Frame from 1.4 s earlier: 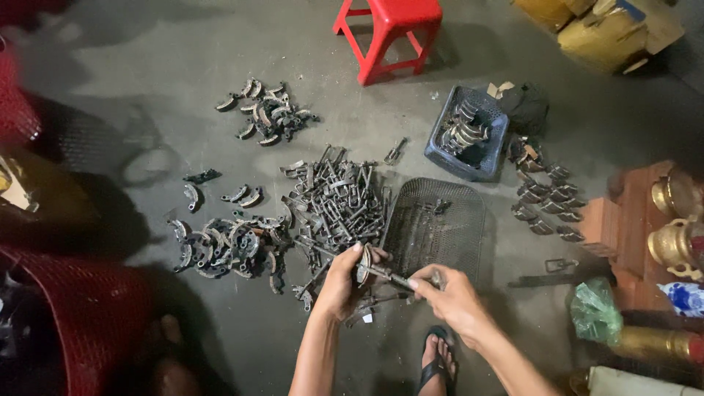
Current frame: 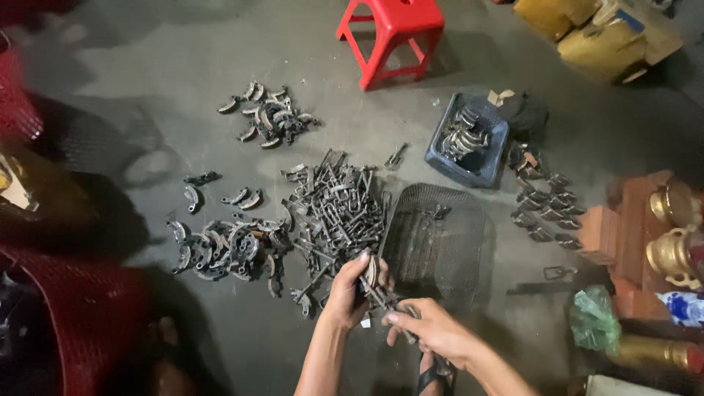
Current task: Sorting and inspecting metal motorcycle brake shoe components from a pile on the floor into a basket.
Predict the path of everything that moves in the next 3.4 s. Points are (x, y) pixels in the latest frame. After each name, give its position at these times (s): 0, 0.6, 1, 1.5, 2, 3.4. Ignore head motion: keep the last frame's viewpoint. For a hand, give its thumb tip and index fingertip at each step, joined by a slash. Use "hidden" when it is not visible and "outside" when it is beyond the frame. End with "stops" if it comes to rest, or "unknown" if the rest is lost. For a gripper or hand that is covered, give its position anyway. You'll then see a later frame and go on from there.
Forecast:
curved metal brake shoe: (371, 273) (334, 262) (344, 262) (273, 234) hidden hidden
metal chain adjuster bolt: (385, 305) (378, 322) (410, 302) hidden hidden hidden
small dark metal part: (438, 212) (438, 212) (438, 212) (438, 212) (442, 206) (409, 280)
left hand: (366, 253)/(383, 269) (345, 253)/(340, 254) (354, 260)/(347, 251) (285, 229)/(263, 216) (344, 242)/(344, 242) (387, 244)/(391, 260)
right hand: (390, 318)/(392, 329) (389, 328)/(396, 342) (394, 298)/(402, 287) (436, 285)/(445, 285) (420, 221)/(419, 208) (439, 273)/(422, 272)

